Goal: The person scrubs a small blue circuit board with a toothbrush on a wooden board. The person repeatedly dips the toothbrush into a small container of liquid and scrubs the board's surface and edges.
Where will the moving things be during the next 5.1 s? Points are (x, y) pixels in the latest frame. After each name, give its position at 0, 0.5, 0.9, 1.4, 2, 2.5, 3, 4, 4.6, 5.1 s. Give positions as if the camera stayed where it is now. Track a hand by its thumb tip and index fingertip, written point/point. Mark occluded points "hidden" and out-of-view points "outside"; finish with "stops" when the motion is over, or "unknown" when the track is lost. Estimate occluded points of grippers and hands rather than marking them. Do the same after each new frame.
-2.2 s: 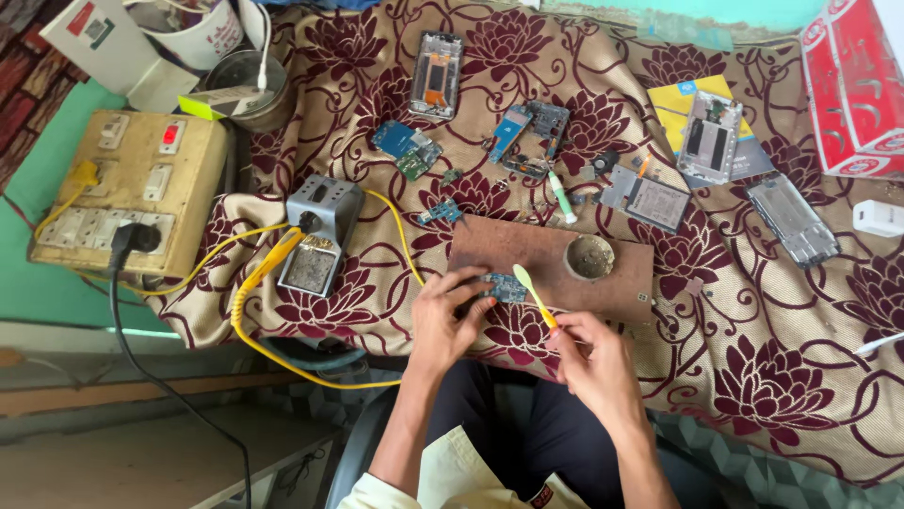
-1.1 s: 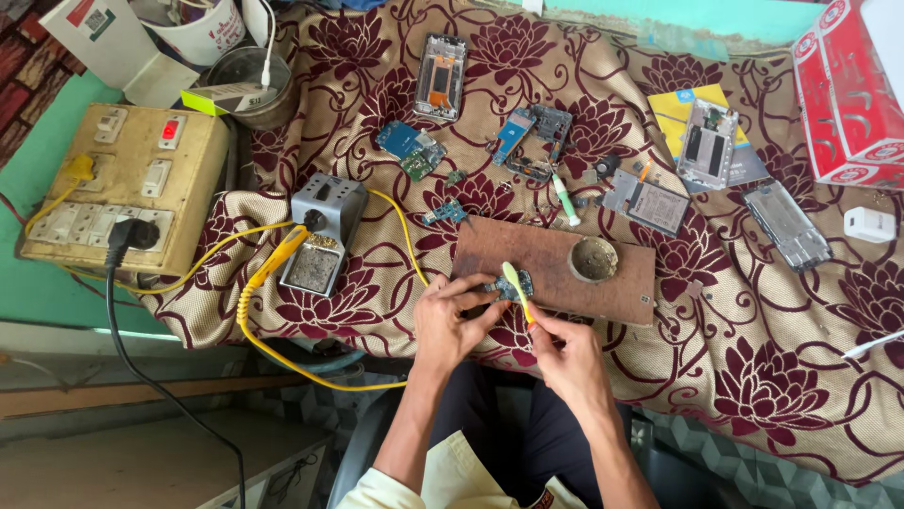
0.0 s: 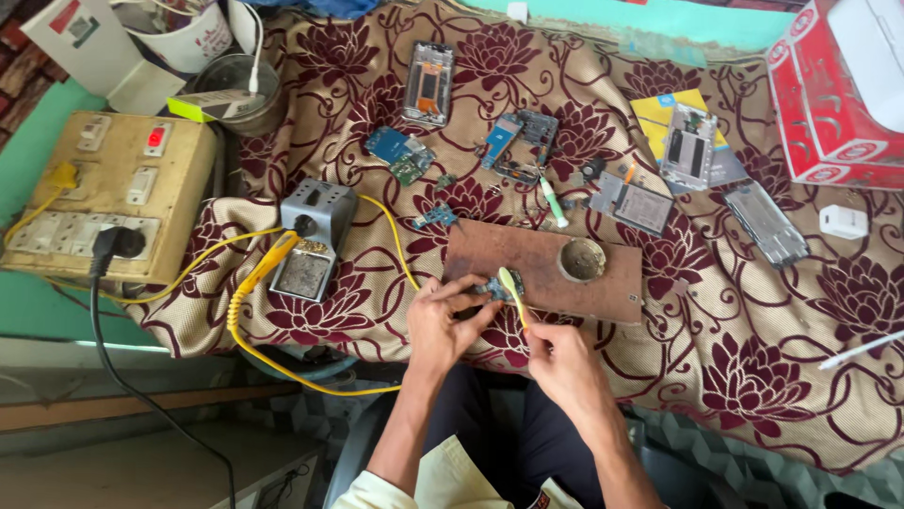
yellow toothbrush: (523, 312) (524, 307) (524, 314) (526, 313) (533, 309) (543, 314) (558, 302) (545, 319) (555, 309) (541, 312)
right hand: (540, 341)/(538, 327) (538, 334)/(536, 333) (540, 339)/(534, 340) (538, 334)/(535, 336) (540, 335)/(536, 330) (569, 333)/(563, 325) (569, 314)/(566, 302) (562, 342)/(557, 329) (578, 327)/(571, 316) (554, 337)/(553, 326)

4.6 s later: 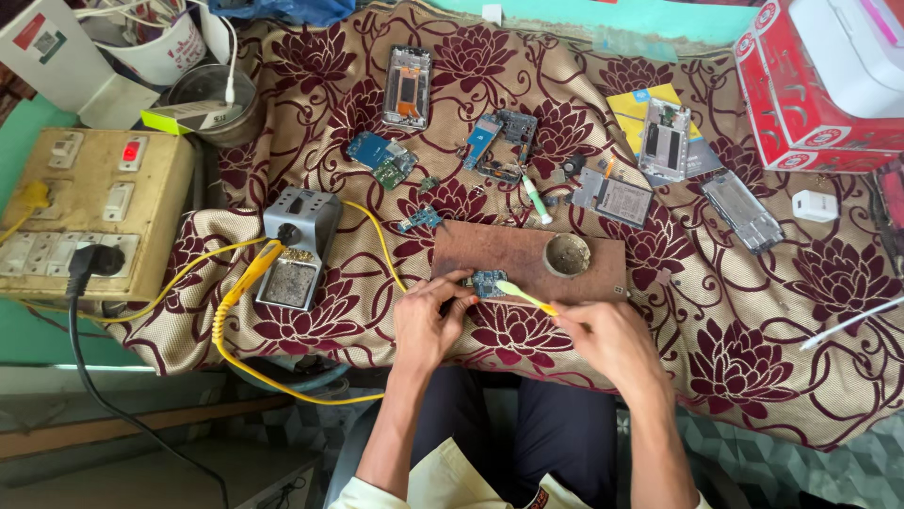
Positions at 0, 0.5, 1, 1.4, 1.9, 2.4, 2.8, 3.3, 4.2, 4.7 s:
yellow toothbrush: (541, 304) (527, 308) (505, 305) (505, 295) (515, 290) (571, 367) (561, 390) (571, 388) (581, 388) (566, 378)
right hand: (564, 319)/(557, 310) (542, 331)/(540, 321) (507, 334)/(510, 332) (516, 338)/(515, 297) (521, 309)/(517, 299) (570, 360)/(562, 355) (555, 395)/(558, 384) (568, 385)/(565, 376) (574, 384)/(573, 377) (568, 382)/(566, 373)

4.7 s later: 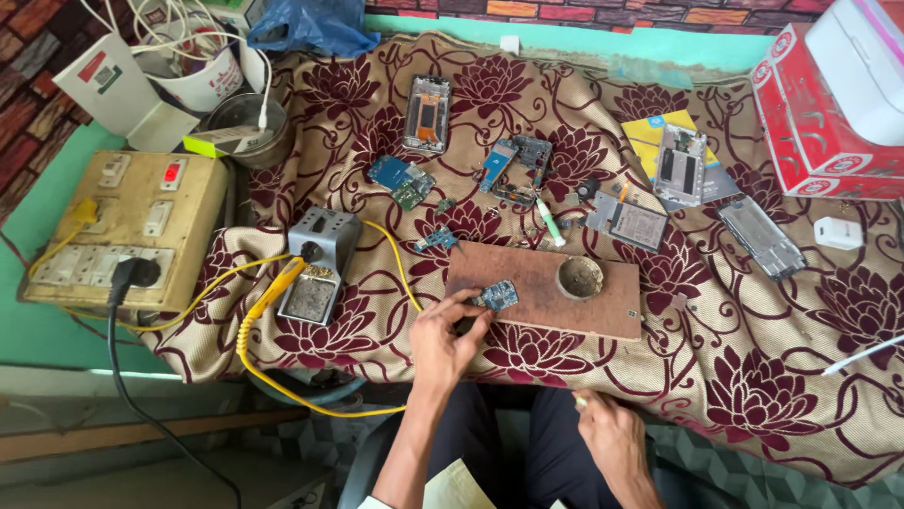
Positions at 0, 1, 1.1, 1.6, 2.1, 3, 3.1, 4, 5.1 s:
yellow toothbrush: (581, 400) (597, 402) (591, 394) (632, 372) (681, 368) (529, 336) (522, 319) (517, 334) (512, 315)
right hand: (583, 404)/(581, 394) (585, 405)/(593, 408) (582, 395)/(587, 396) (630, 388)/(616, 384) (683, 379)/(666, 381) (544, 367)/(538, 336) (534, 346)/(529, 318) (535, 372)/(525, 351) (527, 355)/(518, 324)

